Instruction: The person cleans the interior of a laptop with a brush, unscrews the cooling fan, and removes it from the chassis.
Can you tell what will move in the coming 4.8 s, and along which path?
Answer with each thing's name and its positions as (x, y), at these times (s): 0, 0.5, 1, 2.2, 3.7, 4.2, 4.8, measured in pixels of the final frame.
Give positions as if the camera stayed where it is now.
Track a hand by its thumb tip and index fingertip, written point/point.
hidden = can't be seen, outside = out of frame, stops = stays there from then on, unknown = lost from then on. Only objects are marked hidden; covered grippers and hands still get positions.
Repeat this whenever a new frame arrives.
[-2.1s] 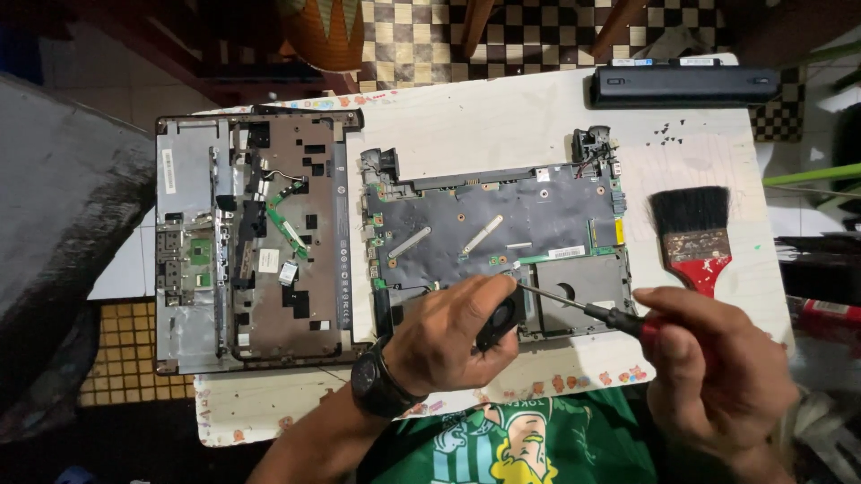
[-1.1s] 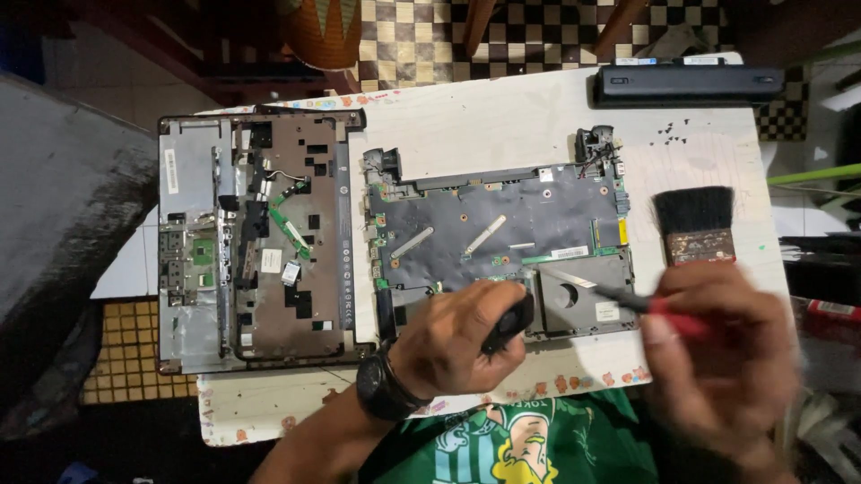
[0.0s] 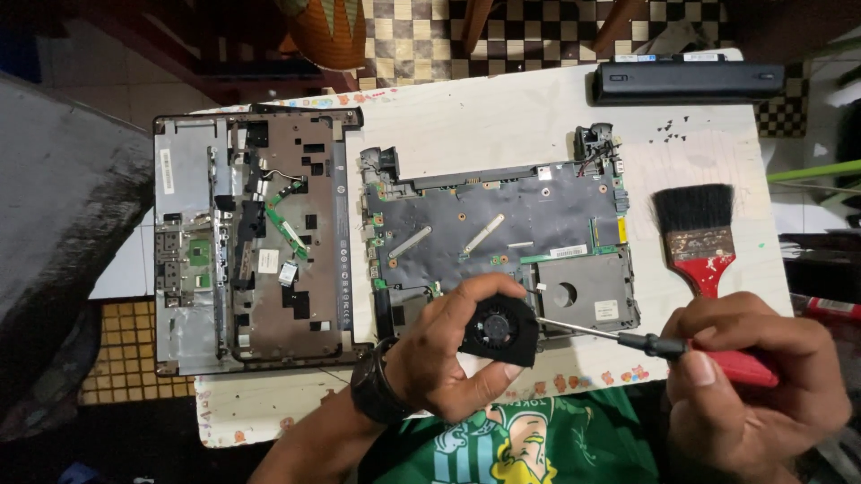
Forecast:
black laptop cooling fan: (498, 329) (490, 343) (491, 349) (498, 343) stops
red-handled screwdriver: (665, 347) (651, 352) (643, 349) (627, 349) (619, 349) (619, 346) (616, 339)
left hand: (506, 368)/(516, 296) (497, 373)/(514, 314) (497, 377)/(511, 318) (505, 359)/(517, 307) (509, 353)/(514, 301) stops
right hand: (702, 346)/(716, 339) (692, 348)/(708, 343) (671, 347)/(693, 340) (645, 358)/(654, 339) (663, 387)/(668, 312) (676, 369)/(653, 328) (639, 370)/(642, 321)

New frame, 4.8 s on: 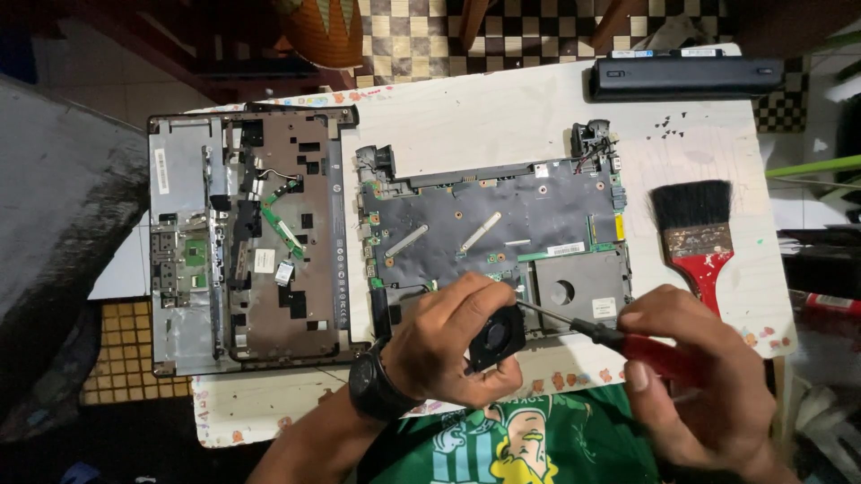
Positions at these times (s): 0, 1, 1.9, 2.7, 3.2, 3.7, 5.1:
black laptop cooling fan: (496, 336) (499, 334) (497, 326) (498, 325) (498, 324) (497, 323) (525, 301)
red-handled screwdriver: (613, 337) (635, 346) (616, 343) (618, 335) (613, 339) (611, 337) (587, 301)
left hand: (508, 347)/(510, 298) (514, 355)/(502, 296) (504, 332)/(503, 288) (504, 330)/(505, 289) (504, 330)/(506, 289) (505, 327)/(505, 286) (537, 327)/(538, 264)
right hand: (637, 369)/(640, 320) (674, 368)/(658, 333) (653, 378)/(634, 337) (631, 358)/(670, 342) (656, 378)/(663, 333) (647, 345)/(648, 323) (557, 304)/(552, 289)

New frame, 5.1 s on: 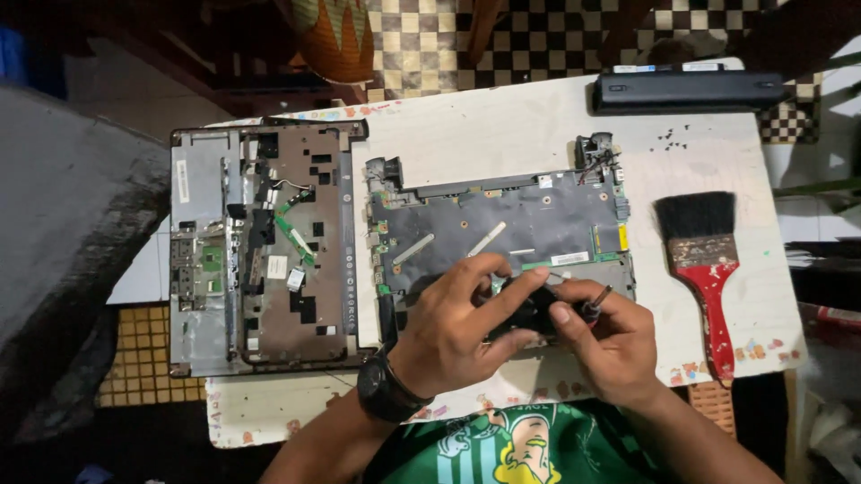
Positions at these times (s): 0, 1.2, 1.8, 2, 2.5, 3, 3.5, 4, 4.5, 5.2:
black laptop cooling fan: (527, 309) (525, 314) (523, 303) (524, 299) (523, 297) (524, 295) (528, 293) (530, 294) (520, 325) (505, 325)
red-handled screwdriver: (589, 311) (589, 319) (577, 334) (571, 338) (571, 338) (569, 338) (561, 344) (564, 346) (589, 308) (573, 320)
left hand: (538, 334)/(539, 273) (543, 348)/(538, 277) (525, 312)/(522, 301) (526, 310)/(520, 302) (523, 308)/(519, 301) (524, 306)/(518, 298) (521, 306)/(518, 298) (517, 302)/(516, 297) (547, 346)/(533, 286) (516, 354)/(514, 286)
right hand: (560, 313)/(555, 298) (554, 322)/(542, 315) (542, 326)/(538, 308) (540, 329)/(535, 302) (553, 329)/(545, 304) (539, 325)/(536, 308) (538, 322)/(538, 303) (539, 329)/(536, 308) (555, 312)/(547, 326) (545, 329)/(541, 348)

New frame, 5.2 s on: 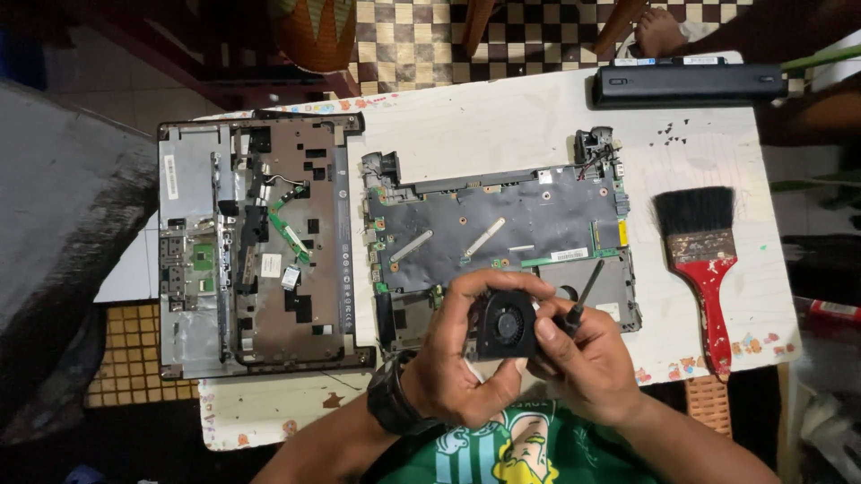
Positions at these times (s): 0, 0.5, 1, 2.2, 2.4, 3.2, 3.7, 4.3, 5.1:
black laptop cooling fan: (506, 324) (481, 321) (491, 329) (500, 339) (500, 339) (503, 328) stops
red-handled screwdriver: (573, 317) (608, 323) (662, 353) (652, 342) (646, 337) (631, 319) (630, 313) stops
left hand: (518, 354)/(516, 285) (486, 353)/(493, 291) (498, 365)/(501, 289) (505, 372)/(509, 297) (505, 379)/(508, 301) (508, 373)/(508, 288) stops
right hand: (545, 327)/(541, 346) (615, 345)/(611, 310) (702, 367)/(685, 333) (687, 349)/(676, 327) (662, 341)/(683, 310) (685, 342)/(674, 287) (706, 299)/(662, 295) (686, 333)/(666, 291) (675, 313)/(658, 284)

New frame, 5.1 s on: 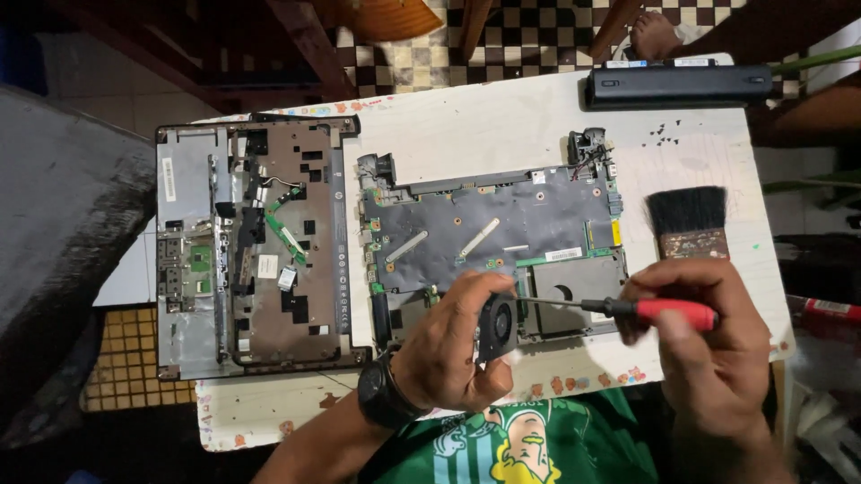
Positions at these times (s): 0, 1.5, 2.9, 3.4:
right hand: (664, 311)/(648, 283) (658, 327)/(664, 308) (685, 323)/(653, 269) (654, 316)/(651, 276)

